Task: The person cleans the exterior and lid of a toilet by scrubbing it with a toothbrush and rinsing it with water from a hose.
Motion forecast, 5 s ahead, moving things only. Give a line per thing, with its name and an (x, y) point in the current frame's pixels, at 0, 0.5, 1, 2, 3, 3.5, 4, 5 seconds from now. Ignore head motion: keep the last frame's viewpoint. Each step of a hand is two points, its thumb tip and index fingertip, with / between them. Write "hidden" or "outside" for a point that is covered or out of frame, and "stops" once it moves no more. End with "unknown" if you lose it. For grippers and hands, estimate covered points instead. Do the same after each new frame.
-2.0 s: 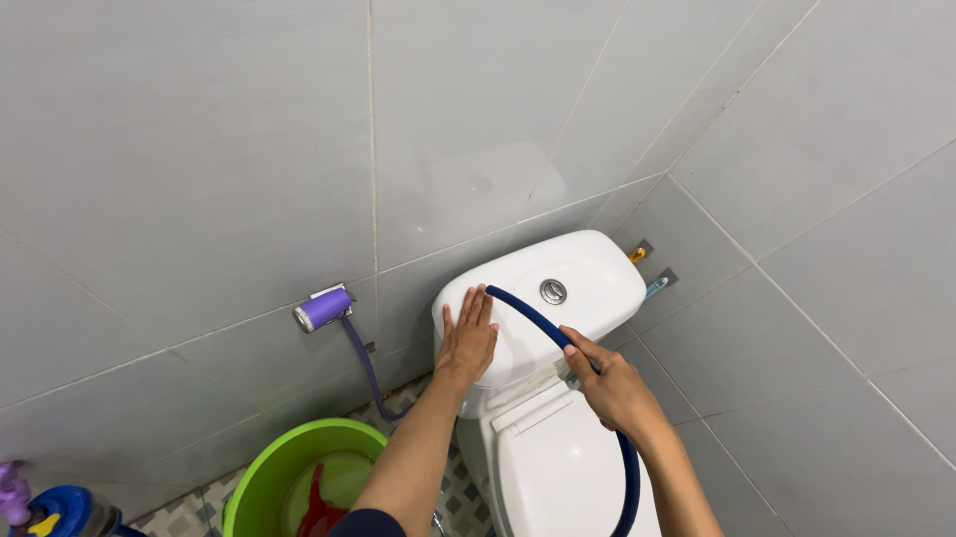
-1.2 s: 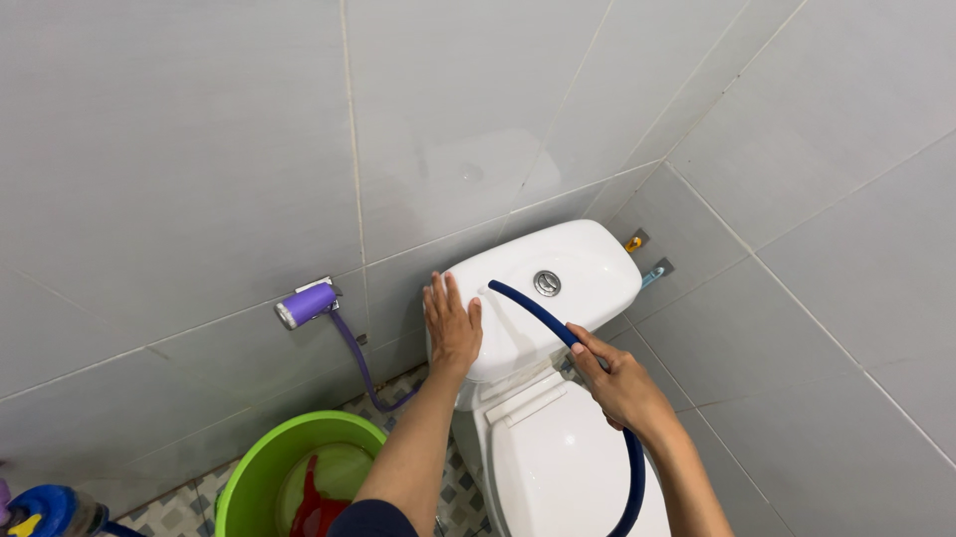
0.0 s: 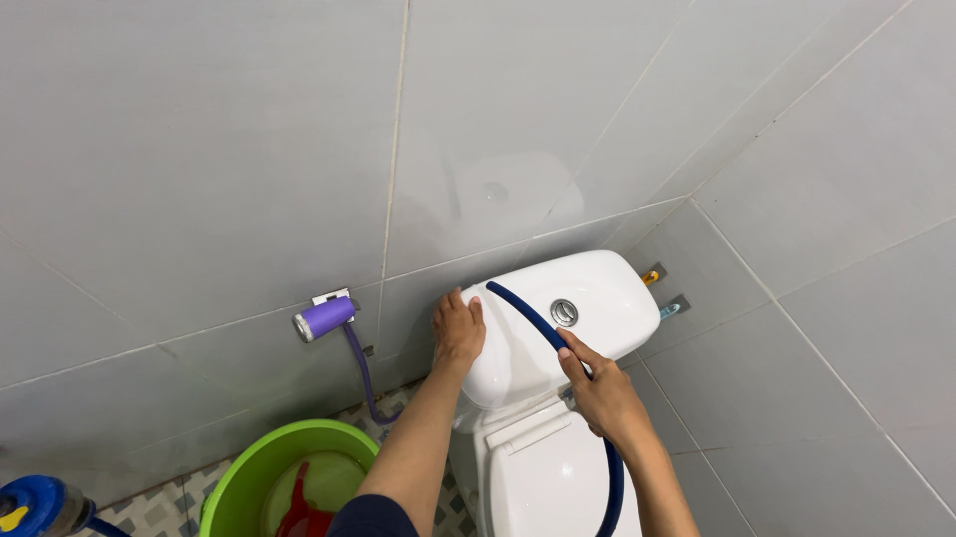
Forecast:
blue water hose: (614, 459) (621, 460) (631, 492) outside outside outside (668, 527) (669, 483)
left hand: (476, 299)/(455, 289) (496, 300)/(493, 279) (471, 311)/(451, 299) (465, 360)/(442, 365) (483, 409)/(502, 367) (510, 403)/(514, 360) (527, 401)/(523, 355) (550, 396)/(548, 350)
right hand: (561, 351)/(561, 338) (573, 353)/(574, 344) (571, 388)/(570, 382) (575, 480)/(577, 462) (606, 481)/(610, 461) (643, 451)/(644, 431) (653, 418)/(657, 399) (666, 393)/(669, 376)

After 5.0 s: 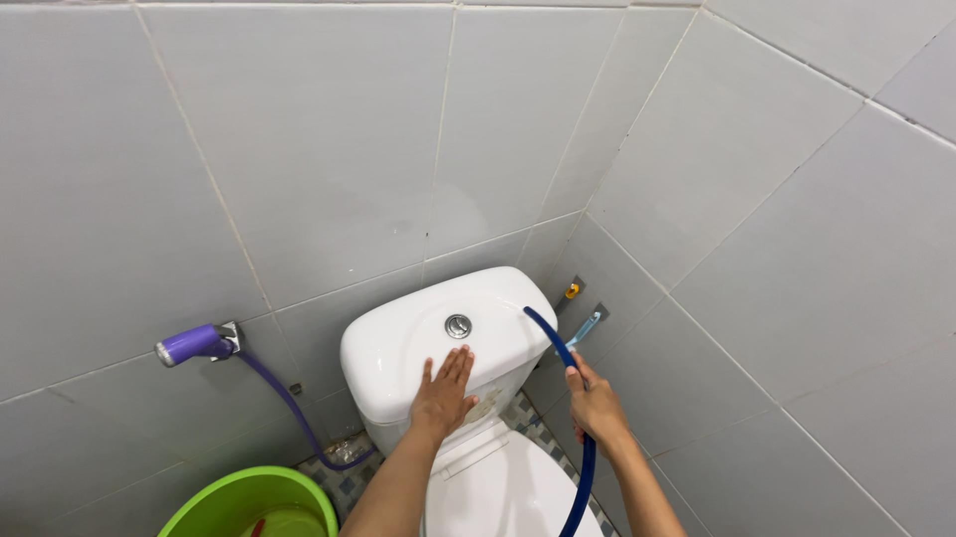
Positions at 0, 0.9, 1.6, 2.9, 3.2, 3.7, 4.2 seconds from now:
blue water hose: (589, 458) (598, 429) (604, 411) (588, 451) (585, 453) (584, 461) (571, 489)
left hand: (477, 398)/(471, 355) (552, 330)/(548, 308) (521, 284)/(507, 268) (511, 376)/(516, 345) (510, 326)/(508, 311) (436, 317)/(428, 289) (415, 354)/(390, 329)
right hand: (571, 369)/(577, 356) (582, 350)/(586, 342) (586, 332)/(591, 328) (559, 365)/(563, 355) (557, 365)/(561, 358) (543, 370)/(542, 361) (520, 397)/(517, 383)

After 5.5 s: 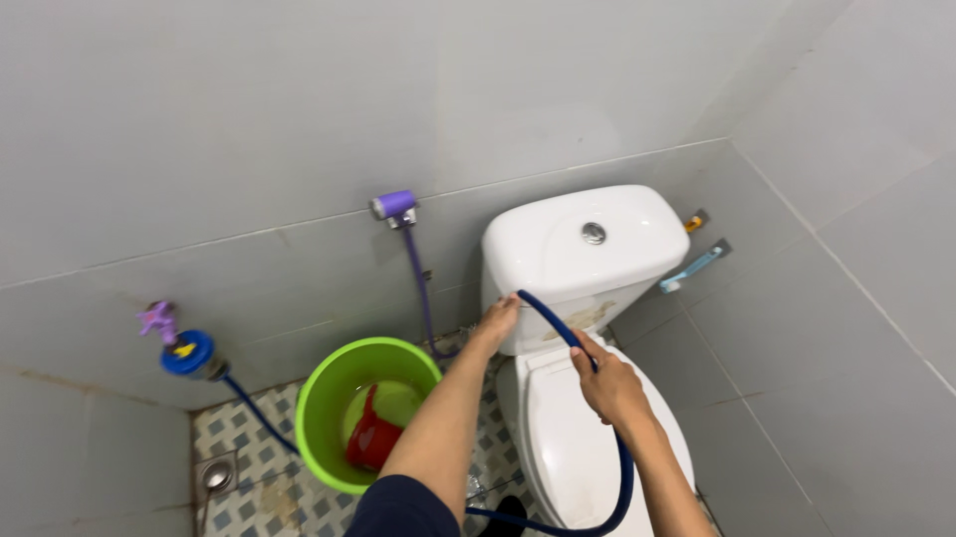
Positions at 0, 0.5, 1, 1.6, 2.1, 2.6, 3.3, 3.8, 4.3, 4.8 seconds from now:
blue water hose: (626, 465) (584, 449) (554, 439) (534, 411) (555, 441) (588, 488) (619, 485) (651, 469) (674, 457) (694, 462)
left hand: (515, 294)/(509, 299) (481, 313)/(473, 314) (457, 308)/(452, 306) (470, 300)/(465, 293) (472, 304)/(471, 293) (470, 312)/(469, 297) (499, 317)/(494, 301) (519, 325)/(510, 309) (538, 329)/(527, 314) (550, 339)/(536, 324)
right hand: (574, 348)/(575, 331) (541, 343)/(550, 331) (522, 323)/(534, 313) (505, 291)/(520, 276) (521, 319)/(534, 304) (556, 359)/(570, 345) (583, 360)/(590, 347) (618, 359)/(623, 345) (646, 351)/(649, 338) (672, 356)/(671, 341)

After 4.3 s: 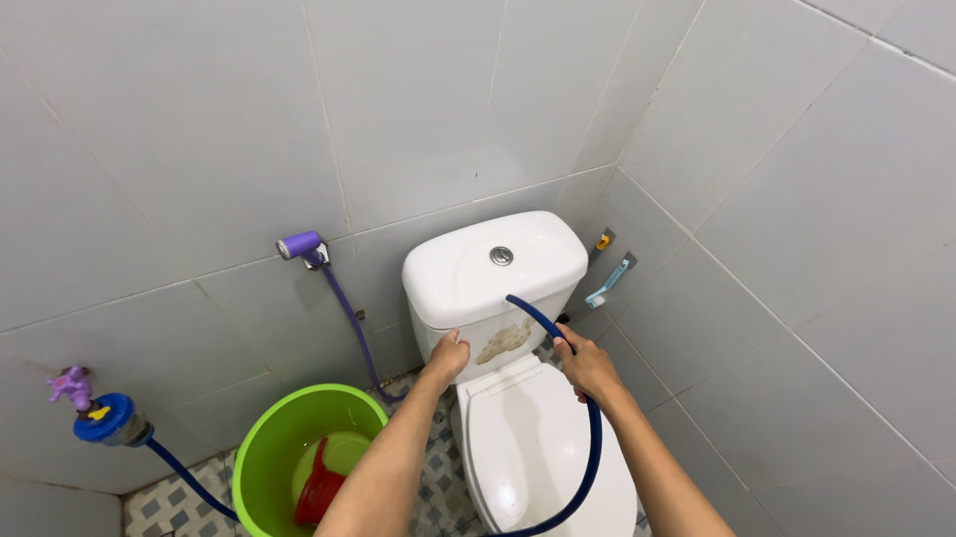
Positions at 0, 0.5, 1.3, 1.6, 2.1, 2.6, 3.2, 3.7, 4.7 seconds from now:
blue water hose: (596, 437) (617, 439) (628, 445) (626, 452) (631, 418) (649, 383) (658, 362) (674, 392) (681, 384)
left hand: (465, 340)/(455, 328) (478, 348)/(465, 336) (491, 347)/(482, 336) (495, 343)/(487, 331) (491, 319)/(485, 306) (508, 308)/(500, 300) (539, 314)/(527, 311) (541, 317)/(527, 311) (575, 341)/(560, 335)
right hand: (555, 339)/(561, 329) (581, 341)/(582, 328) (607, 340)/(611, 324) (602, 343)/(606, 329) (613, 315)/(615, 300) (637, 296)/(640, 283) (645, 290)/(639, 279) (655, 307)/(647, 294) (679, 297)/(670, 281)

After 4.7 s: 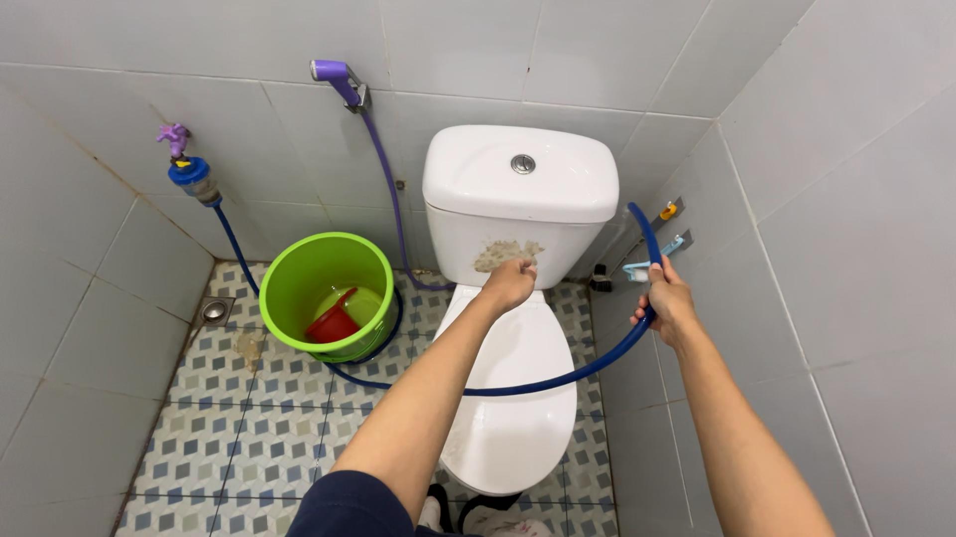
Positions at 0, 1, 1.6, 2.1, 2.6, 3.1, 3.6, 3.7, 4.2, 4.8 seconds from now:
blue water hose: (617, 352) (627, 315) (624, 311) (631, 312) (645, 327) (646, 339) (638, 351) (641, 351) (641, 361) (641, 374)
left hand: (533, 268)/(528, 262) (572, 247)/(563, 247) (583, 235)/(571, 229) (591, 215)/(576, 204) (590, 232)/(576, 223) (590, 234)/(577, 225) (594, 235)/(581, 227) (594, 234)/(581, 225) (576, 242)/(562, 233) (576, 251)/(562, 241)
right hand: (653, 267)/(659, 253) (659, 236)/(661, 227) (645, 240)/(648, 232) (658, 237)/(658, 228) (665, 257)/(663, 246) (665, 266)/(660, 256) (660, 277)/(657, 267) (662, 279)/(660, 267) unknown

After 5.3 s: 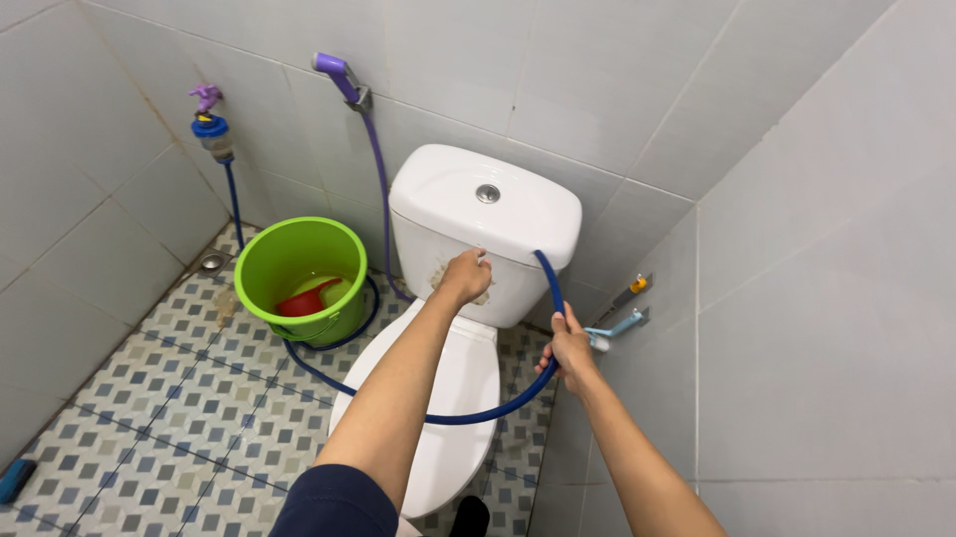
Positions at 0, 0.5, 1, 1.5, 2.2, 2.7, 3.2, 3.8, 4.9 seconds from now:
blue water hose: (529, 394) (536, 377) (542, 344) (537, 342) (487, 382) (474, 388) (454, 391) (441, 375) (478, 432)
left hand: (487, 262)/(482, 251) (493, 263)/(489, 253) (522, 234)/(517, 224) (480, 229)/(476, 219) (427, 235)/(430, 224) (407, 238)/(412, 227) (396, 242)/(402, 232) (386, 249)/(391, 238) (383, 296)/(390, 287)
right hand: (557, 315)/(564, 302) (571, 301)/(582, 291) (583, 269)/(596, 258) (571, 256)/(583, 243) (516, 289)/(530, 277) (493, 298)/(508, 286) (466, 296)/(482, 287) (449, 282)/(465, 274) (506, 352)/(520, 348)

